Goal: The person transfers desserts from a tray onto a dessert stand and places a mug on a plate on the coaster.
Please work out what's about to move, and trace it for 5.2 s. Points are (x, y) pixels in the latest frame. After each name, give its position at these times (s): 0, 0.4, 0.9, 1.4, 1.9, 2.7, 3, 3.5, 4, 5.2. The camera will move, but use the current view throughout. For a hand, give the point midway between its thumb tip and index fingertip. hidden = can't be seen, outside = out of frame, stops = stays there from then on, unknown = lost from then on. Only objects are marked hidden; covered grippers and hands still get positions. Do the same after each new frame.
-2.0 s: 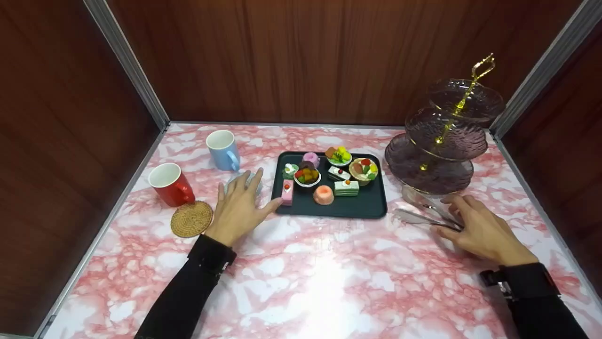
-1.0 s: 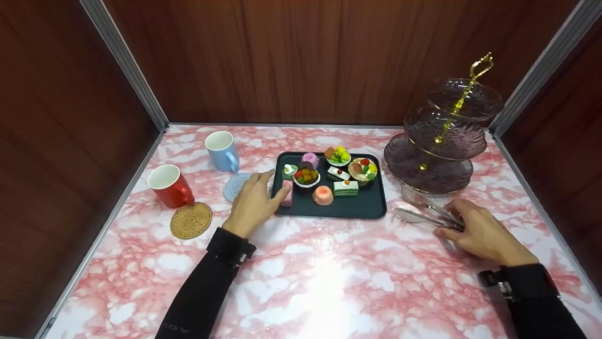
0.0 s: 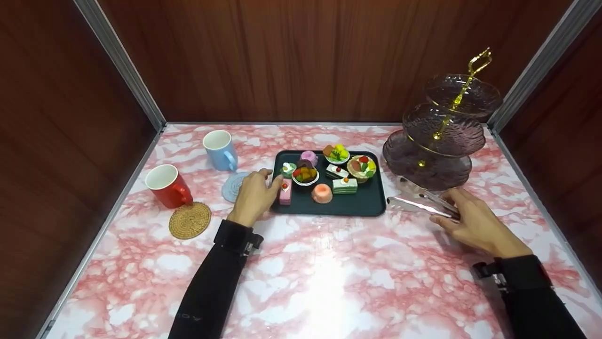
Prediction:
metal serving tongs: (423, 202) (419, 194) (411, 186) (404, 183) (396, 179) (389, 177) (386, 178) (385, 178) (386, 177) (396, 168)
tan fruit tart with strawberry and cream: (361, 167) (361, 167) (361, 167) (361, 167) (361, 167) (361, 167) (361, 167) (359, 165) (359, 164) (369, 153)
left hand: (282, 170) (279, 171) (277, 180) stops
right hand: (439, 207) (434, 201) (426, 192) (420, 189) (415, 185) (406, 182) (403, 183) (402, 180) (404, 185) (415, 176)

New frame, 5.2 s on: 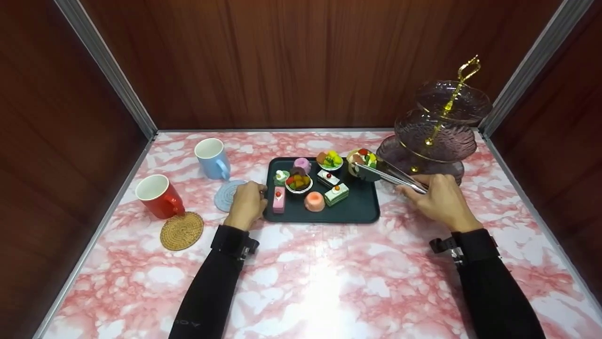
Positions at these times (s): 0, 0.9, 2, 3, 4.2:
metal serving tongs: (388, 174) (404, 165) (410, 167) (414, 168) (423, 176)
tan fruit tart with strawberry and cream: (362, 160) (383, 147) (395, 149) (401, 153) (399, 155)
right hand: (408, 183) (418, 175) (428, 181) (433, 185) (441, 189)

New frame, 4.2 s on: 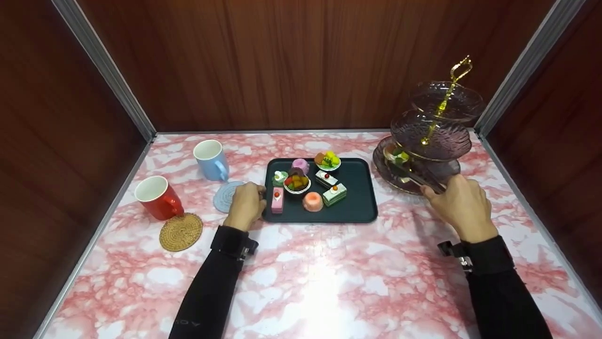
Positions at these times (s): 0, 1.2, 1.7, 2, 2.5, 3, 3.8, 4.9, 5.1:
metal serving tongs: (419, 175) (385, 174) (372, 177) (367, 177) (359, 179) (356, 177) (351, 174) (356, 174) (358, 175)
right hand: (437, 187) (402, 184) (389, 184) (385, 184) (377, 186) (374, 182) (370, 180) (373, 184) (375, 183)

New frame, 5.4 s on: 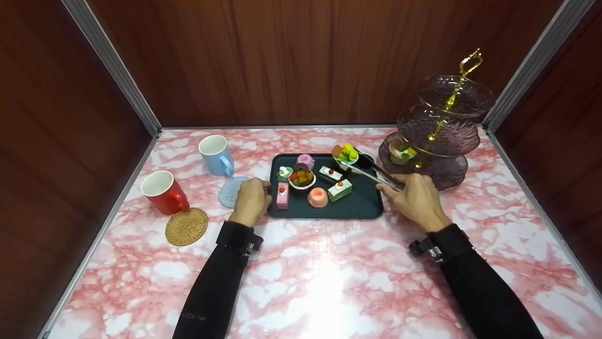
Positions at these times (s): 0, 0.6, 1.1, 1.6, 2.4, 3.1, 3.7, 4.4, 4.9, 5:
metal serving tongs: (371, 171) (386, 174) (404, 176) (420, 179) (446, 187) (460, 187) (469, 184) (464, 172) (456, 167) (454, 166)
white tart with yellow and green fruit: (345, 153) (360, 154) (374, 154) (391, 154) (416, 160) (434, 162) (444, 159) (440, 149) (431, 145) (431, 145)
right hand: (387, 180) (403, 181) (418, 185) (436, 187) (461, 193) (476, 194) (480, 193) (472, 181) (459, 170) (457, 170)

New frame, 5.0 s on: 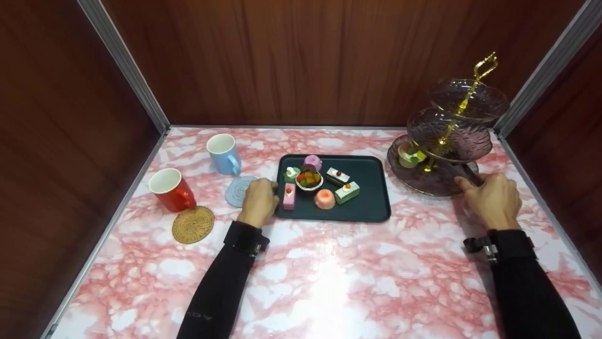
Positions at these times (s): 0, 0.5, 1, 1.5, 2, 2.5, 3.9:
metal serving tongs: (465, 171) (471, 174) (474, 176) (480, 180) (479, 184) (462, 184) (431, 186)
right hand: (468, 175) (477, 180) (480, 182) (487, 188) (488, 194) (481, 197) (452, 200)

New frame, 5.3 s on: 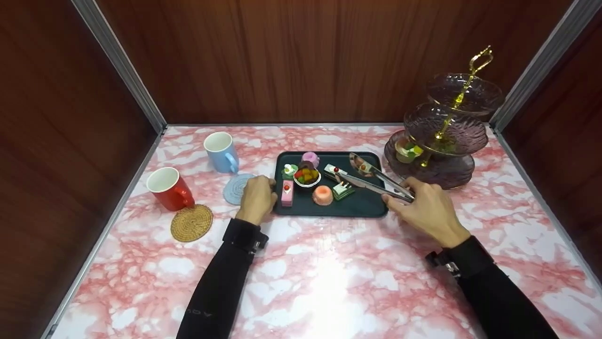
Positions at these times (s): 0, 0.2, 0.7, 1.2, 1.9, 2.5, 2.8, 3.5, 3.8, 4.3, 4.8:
metal serving tongs: (375, 180) (368, 179) (349, 180) (336, 179) (330, 180) (331, 180) (331, 180) (332, 179) (335, 176) (344, 174) (356, 173)
chocolate fruit cupcake: (307, 175) (307, 175) (307, 175) (307, 175) (307, 175) (307, 174) (306, 174) (305, 171) (307, 167) (314, 162) (327, 160)
right hand: (400, 194) (393, 194) (371, 191) (359, 188) (352, 187) (351, 187) (350, 187) (350, 186) (353, 184) (362, 182) (374, 181)

